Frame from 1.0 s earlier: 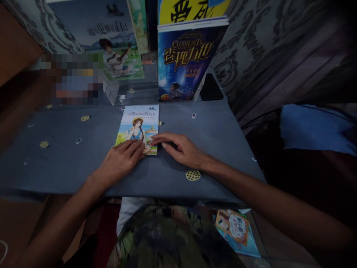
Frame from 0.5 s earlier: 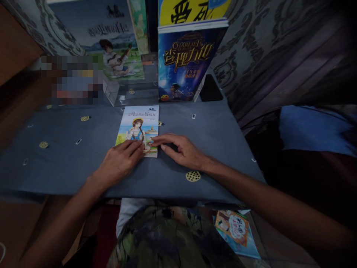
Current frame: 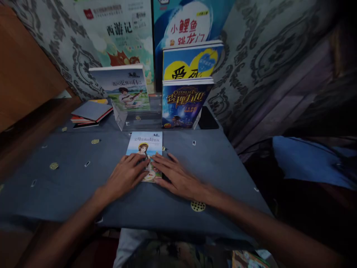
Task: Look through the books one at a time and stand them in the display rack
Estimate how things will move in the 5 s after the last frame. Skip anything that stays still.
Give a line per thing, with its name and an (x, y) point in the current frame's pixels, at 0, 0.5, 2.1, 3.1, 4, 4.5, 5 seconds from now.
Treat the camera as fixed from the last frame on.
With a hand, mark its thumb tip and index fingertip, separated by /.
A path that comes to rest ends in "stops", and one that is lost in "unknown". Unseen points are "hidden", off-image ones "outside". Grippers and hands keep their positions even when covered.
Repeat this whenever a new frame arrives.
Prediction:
light blue book with a girl in a straw hat on the cover: (143, 156) (144, 157) (133, 144) (124, 102) (121, 74) (126, 82) (125, 84)
left hand: (147, 171)/(150, 161) (136, 144)/(136, 137) unknown
right hand: (155, 179)/(148, 164) (153, 146)/(156, 135) (146, 145)/(145, 133) (140, 104)/(136, 101) (141, 75)/(135, 71) (144, 85)/(141, 83) (145, 89)/(142, 81)

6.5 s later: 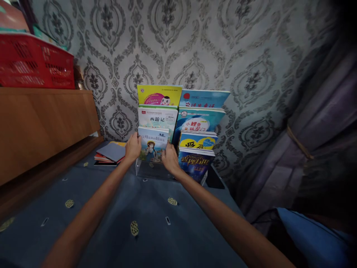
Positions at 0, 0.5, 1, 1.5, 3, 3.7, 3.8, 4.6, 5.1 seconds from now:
plain gray notebook: (112, 151) (112, 151) (112, 151) (112, 151) (116, 151) (112, 168) (111, 176) (116, 196) (145, 216)
left hand: (139, 137)/(141, 137) (139, 137)/(141, 137) (137, 140)/(140, 138) (136, 147)/(138, 140) (118, 165)/(119, 160) (108, 185)/(113, 182) (106, 195)/(111, 190) (111, 188)/(111, 178) (142, 204)/(144, 190)
right hand: (164, 150)/(164, 142) (164, 151)/(165, 140) (163, 151)/(165, 139) (163, 153)/(164, 141) (164, 202)/(159, 192) (164, 202)/(157, 195) stops

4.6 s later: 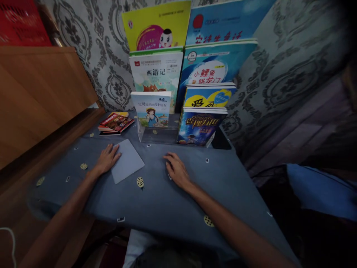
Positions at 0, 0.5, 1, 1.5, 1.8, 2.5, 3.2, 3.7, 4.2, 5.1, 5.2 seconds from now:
plain gray notebook: (125, 160) (151, 174) (168, 177) (168, 177) (168, 176) (170, 174) (169, 175) (169, 175) (169, 176) (166, 205) (168, 210)
left hand: (119, 154)/(118, 146) (147, 165)/(149, 154) (160, 158)/(163, 151) (159, 158)/(162, 151) (161, 159)/(163, 152) (177, 203)/(189, 199) (156, 174)/(160, 164) (154, 212)/(168, 203) (187, 224)/(199, 217) (141, 224)/(165, 214) (138, 224)/(165, 218)
right hand: (167, 163)/(161, 158) (166, 163)/(161, 158) (165, 165)/(160, 157) (173, 167)/(172, 155) (177, 164)/(172, 156) (178, 164)/(173, 154) (174, 168)/(172, 155) (174, 167)/(172, 156) (175, 168)/(172, 156) (174, 196)/(169, 179) (174, 199)/(170, 181)

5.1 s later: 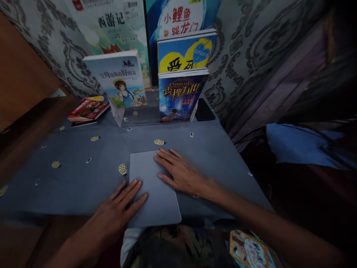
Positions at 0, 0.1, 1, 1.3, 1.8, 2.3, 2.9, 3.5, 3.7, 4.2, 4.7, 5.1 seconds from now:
plain gray notebook: (152, 186) (153, 191) (153, 145) (147, 150) (141, 151) (142, 149) (142, 149) (141, 150) stops
left hand: (127, 210)/(148, 195) (123, 211)/(148, 200) (140, 129)/(141, 132) (137, 132)/(141, 128) (156, 152)/(154, 147) (158, 155)/(157, 152) (158, 153)/(158, 152) (154, 153)/(154, 151) (140, 143)/(142, 141) (143, 170)/(143, 157) (145, 175)/(149, 170) (135, 155)/(135, 147)
right hand: (159, 176)/(153, 160) (158, 179)/(153, 162) (165, 143)/(163, 152) (158, 145)/(159, 157) (177, 132)/(171, 131) (173, 138)/(165, 135) (171, 142)/(164, 137) (168, 151)/(159, 147) (168, 149)/(159, 146) (162, 141)/(155, 138) (155, 160)/(148, 159) (151, 171)/(148, 160)

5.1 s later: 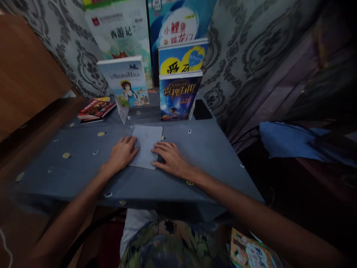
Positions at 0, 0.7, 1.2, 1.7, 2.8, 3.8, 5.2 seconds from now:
plain gray notebook: (144, 147) (142, 140) (133, 128) (131, 111) (131, 119) (118, 65) (127, 86)
left hand: (138, 148)/(138, 141) (132, 132)/(134, 130) (124, 129)/(126, 129) (122, 118)/(126, 115) (125, 124)/(124, 120) (110, 79)/(110, 80) (115, 92)/(117, 92)
right hand: (152, 161)/(149, 152) (157, 146)/(157, 134) (152, 130)/(146, 128) (147, 119)/(144, 116) (148, 118)/(144, 112) (142, 71)/(141, 74) (142, 95)/(143, 81)

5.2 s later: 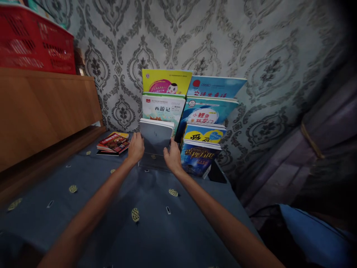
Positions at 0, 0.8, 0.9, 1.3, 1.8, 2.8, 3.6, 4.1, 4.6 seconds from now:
red folk culture book: (114, 143) (115, 143) (115, 144) (117, 158) (113, 184) (165, 216) (166, 216) (170, 218) (161, 197)
left hand: (141, 139)/(143, 138) (121, 152)/(121, 146) (118, 151)/(120, 147) (109, 170)/(115, 163) (100, 185)/(101, 175) (154, 205)/(153, 185) (157, 203)/(156, 187) (185, 221)/(177, 196) (156, 216)/(171, 203)
right hand: (164, 148)/(167, 136) (159, 183)/(157, 169) (159, 190)/(155, 177) (160, 192)/(154, 182) (159, 193)/(152, 185) (155, 197)/(148, 184) (182, 191)/(174, 182) (184, 188)/(177, 179) (183, 204)/(175, 197)

